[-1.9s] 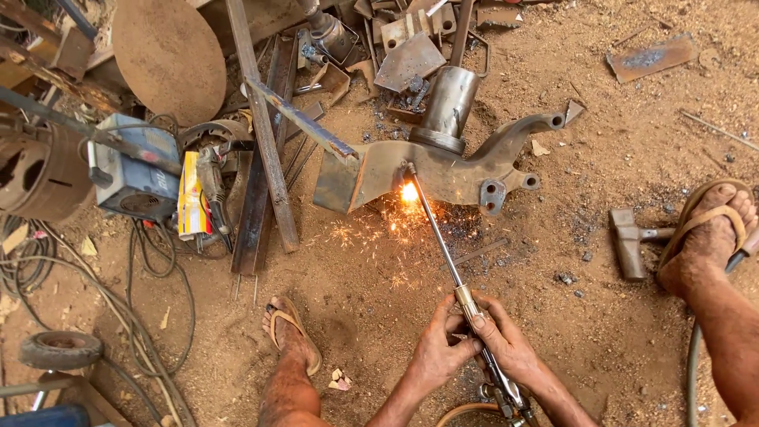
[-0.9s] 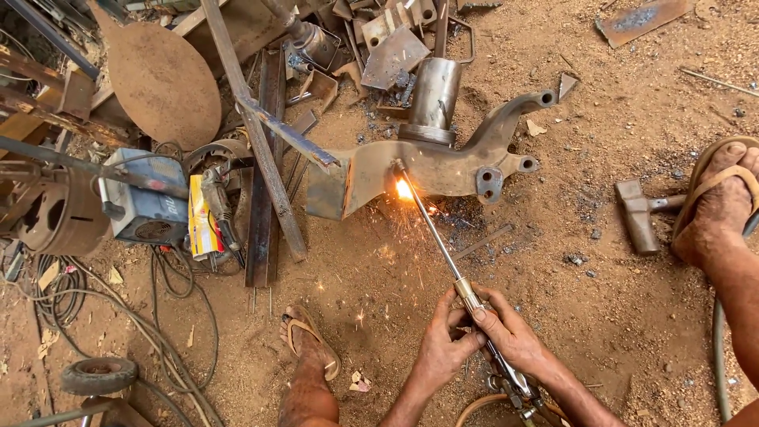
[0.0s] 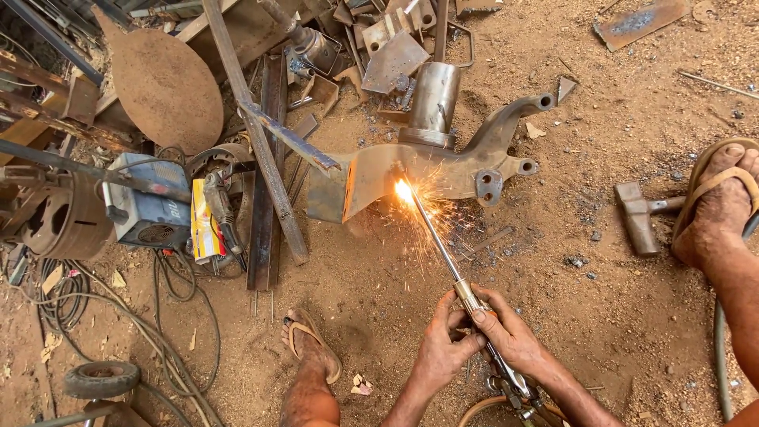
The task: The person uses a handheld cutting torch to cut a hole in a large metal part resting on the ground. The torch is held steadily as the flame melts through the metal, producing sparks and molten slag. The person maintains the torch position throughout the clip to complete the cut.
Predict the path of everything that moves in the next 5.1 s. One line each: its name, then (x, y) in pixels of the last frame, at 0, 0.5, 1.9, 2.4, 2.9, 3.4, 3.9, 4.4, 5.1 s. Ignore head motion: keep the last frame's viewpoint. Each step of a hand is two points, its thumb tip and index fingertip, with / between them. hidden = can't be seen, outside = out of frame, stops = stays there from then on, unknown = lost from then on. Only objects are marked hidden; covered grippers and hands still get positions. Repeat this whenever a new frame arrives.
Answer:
left hand: (486, 338)/(454, 291) (471, 374)/(449, 325) (344, 356)/(302, 331) (306, 363)/(329, 353) (328, 359)/(311, 355) (309, 363)/(319, 349) (334, 357)/(292, 357) (300, 356)/(323, 360) (297, 362)/(312, 348)

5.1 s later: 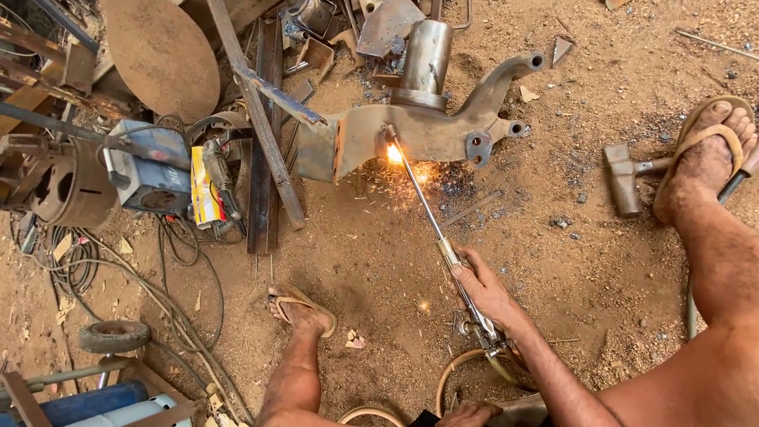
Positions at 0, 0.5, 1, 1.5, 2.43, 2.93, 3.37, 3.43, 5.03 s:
left hand: (290, 312)/(305, 301) (315, 318)/(311, 296) (279, 306)/(319, 319) (294, 311)/(317, 310) (284, 321)/(319, 308) (314, 345)/(314, 296) (295, 310)/(315, 311) (293, 314)/(316, 312) (289, 320)/(323, 317)

